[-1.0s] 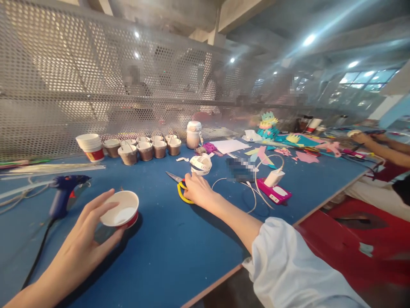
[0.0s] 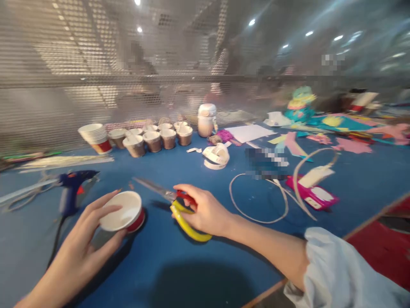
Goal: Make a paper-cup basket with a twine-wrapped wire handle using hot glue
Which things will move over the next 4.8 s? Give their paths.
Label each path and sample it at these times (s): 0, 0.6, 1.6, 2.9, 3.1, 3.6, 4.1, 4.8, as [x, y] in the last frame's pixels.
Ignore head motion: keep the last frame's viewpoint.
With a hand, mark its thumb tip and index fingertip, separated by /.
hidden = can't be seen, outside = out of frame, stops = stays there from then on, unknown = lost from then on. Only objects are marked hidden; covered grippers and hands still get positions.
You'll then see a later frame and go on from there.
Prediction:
red and white paper cup: [124, 213] [125, 217] [138, 259] [112, 216] [112, 217] [113, 216] [113, 217] [116, 220]
scissors with yellow and red handles: [176, 202] [171, 206] [150, 234] [167, 235] [166, 236] [168, 235] stops
left hand: [122, 225]/[125, 208] [118, 219]/[110, 231] [134, 222]/[142, 225] [126, 217]/[107, 192] [127, 218]/[108, 192] [125, 219]/[106, 191] [123, 221]/[107, 194] [124, 225]/[112, 197]
right hand: [174, 216]/[173, 190] [176, 215]/[175, 191] [156, 238]/[163, 208] [172, 243]/[172, 230] [171, 243]/[172, 231] [173, 242]/[173, 229] [173, 242]/[174, 228] [173, 242]/[177, 228]

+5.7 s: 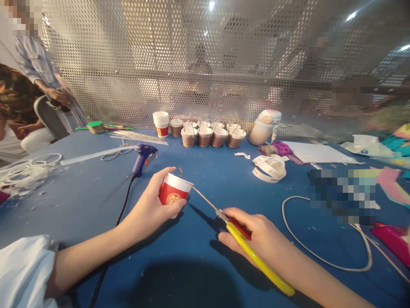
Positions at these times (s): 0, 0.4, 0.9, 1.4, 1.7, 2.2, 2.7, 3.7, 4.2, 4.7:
red and white paper cup: [174, 193] [175, 193] [176, 197] [178, 199] [177, 195] [177, 195] [176, 196] [181, 202] [179, 197] [177, 195]
scissors with yellow and red handles: [230, 225] [230, 227] [234, 224] [240, 230] [236, 230] [236, 230] [237, 233] [233, 228] stops
left hand: [184, 198]/[175, 171] [180, 199]/[176, 169] [186, 195]/[177, 171] [185, 203]/[181, 173] [183, 201]/[181, 170] [182, 202]/[182, 172] [184, 203]/[179, 170] [186, 202]/[183, 202] [184, 202]/[184, 205] [181, 203]/[183, 211]
right hand: [219, 232]/[220, 226] [219, 233]/[221, 227] [222, 234]/[220, 223] [230, 240]/[231, 235] [223, 240]/[224, 230] [223, 238]/[225, 231] [221, 240]/[227, 237] [221, 234]/[226, 219] [223, 232]/[228, 215] [223, 234]/[228, 215]

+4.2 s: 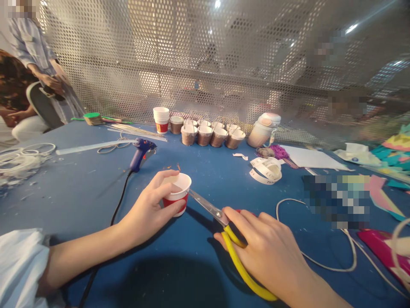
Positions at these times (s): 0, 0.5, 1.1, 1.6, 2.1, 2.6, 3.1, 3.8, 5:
left hand: [182, 199]/[182, 202] [179, 200]/[181, 207] [179, 201]/[181, 208] [179, 200]/[181, 206] [178, 200]/[181, 196] [183, 194]/[171, 175] [182, 192]/[173, 175] [185, 195]/[176, 183] [186, 185]/[181, 186]
right hand: [219, 230]/[225, 214] [219, 231]/[224, 214] [217, 233]/[221, 217] [215, 235]/[221, 221] [215, 236]/[221, 229] [222, 237]/[220, 226] [218, 236]/[217, 230] [214, 235]/[216, 222] [210, 238]/[214, 231]

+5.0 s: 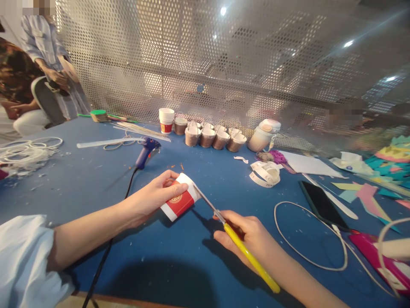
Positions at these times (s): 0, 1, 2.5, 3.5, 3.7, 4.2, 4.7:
red and white paper cup: [180, 198] [182, 197] [180, 197] [179, 200] [177, 203] [181, 207] [182, 211]
scissors with yellow and red handles: [227, 227] [228, 225] [227, 225] [228, 231] [230, 237] [234, 244] [238, 251]
left hand: [192, 183]/[186, 184] [190, 186]/[189, 174] [190, 180]/[188, 176] [188, 184]/[189, 180] [188, 186]/[189, 182] [188, 194]/[192, 192] [188, 195]/[192, 195]
right hand: [213, 233]/[216, 228] [213, 232]/[215, 218] [213, 231]/[216, 226] [213, 238]/[221, 240] [212, 240]/[222, 248] [215, 249]/[226, 256] [219, 254]/[231, 265]

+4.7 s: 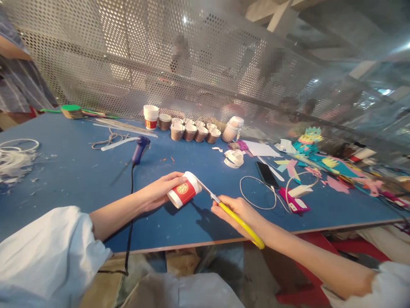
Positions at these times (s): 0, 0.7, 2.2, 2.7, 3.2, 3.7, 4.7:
red and white paper cup: [184, 190] [185, 193] [180, 188] [178, 182] [181, 180] [181, 181] [183, 184]
scissors with yellow and red handles: [222, 205] [221, 205] [214, 196] [210, 195] [215, 194] [213, 196] [216, 197]
left hand: [188, 178]/[188, 179] [191, 183]/[189, 182] [179, 183]/[177, 176] [184, 169]/[179, 165] [188, 170]/[182, 165] [188, 176]/[181, 168] [185, 169]/[182, 170]
right hand: [212, 209]/[218, 215] [212, 209]/[218, 214] [207, 199]/[206, 198] [204, 200]/[203, 196] [206, 199]/[205, 198] [204, 201]/[203, 199] [207, 200]/[207, 202]

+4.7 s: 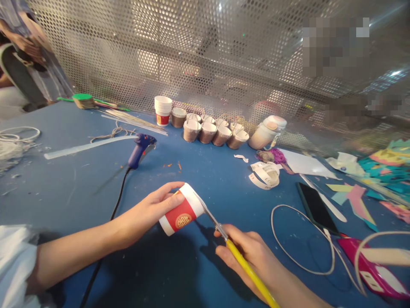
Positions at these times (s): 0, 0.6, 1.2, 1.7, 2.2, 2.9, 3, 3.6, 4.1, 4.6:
left hand: [186, 192]/[186, 186] [192, 209]/[189, 191] [183, 193]/[186, 190] [189, 204]/[188, 193] [187, 207]/[185, 192] [183, 200]/[183, 188] [185, 199]/[186, 191] [188, 211]/[184, 194] [190, 208]/[189, 193] [189, 213]/[186, 195]
right hand: [214, 248]/[215, 244] [213, 249]/[214, 240] [213, 247]/[214, 246] [216, 253]/[221, 252] [214, 250]/[216, 244] [216, 247]/[218, 246] [216, 247]/[217, 242] [215, 248]/[217, 246] [217, 245]/[222, 244] [216, 247]/[221, 246]

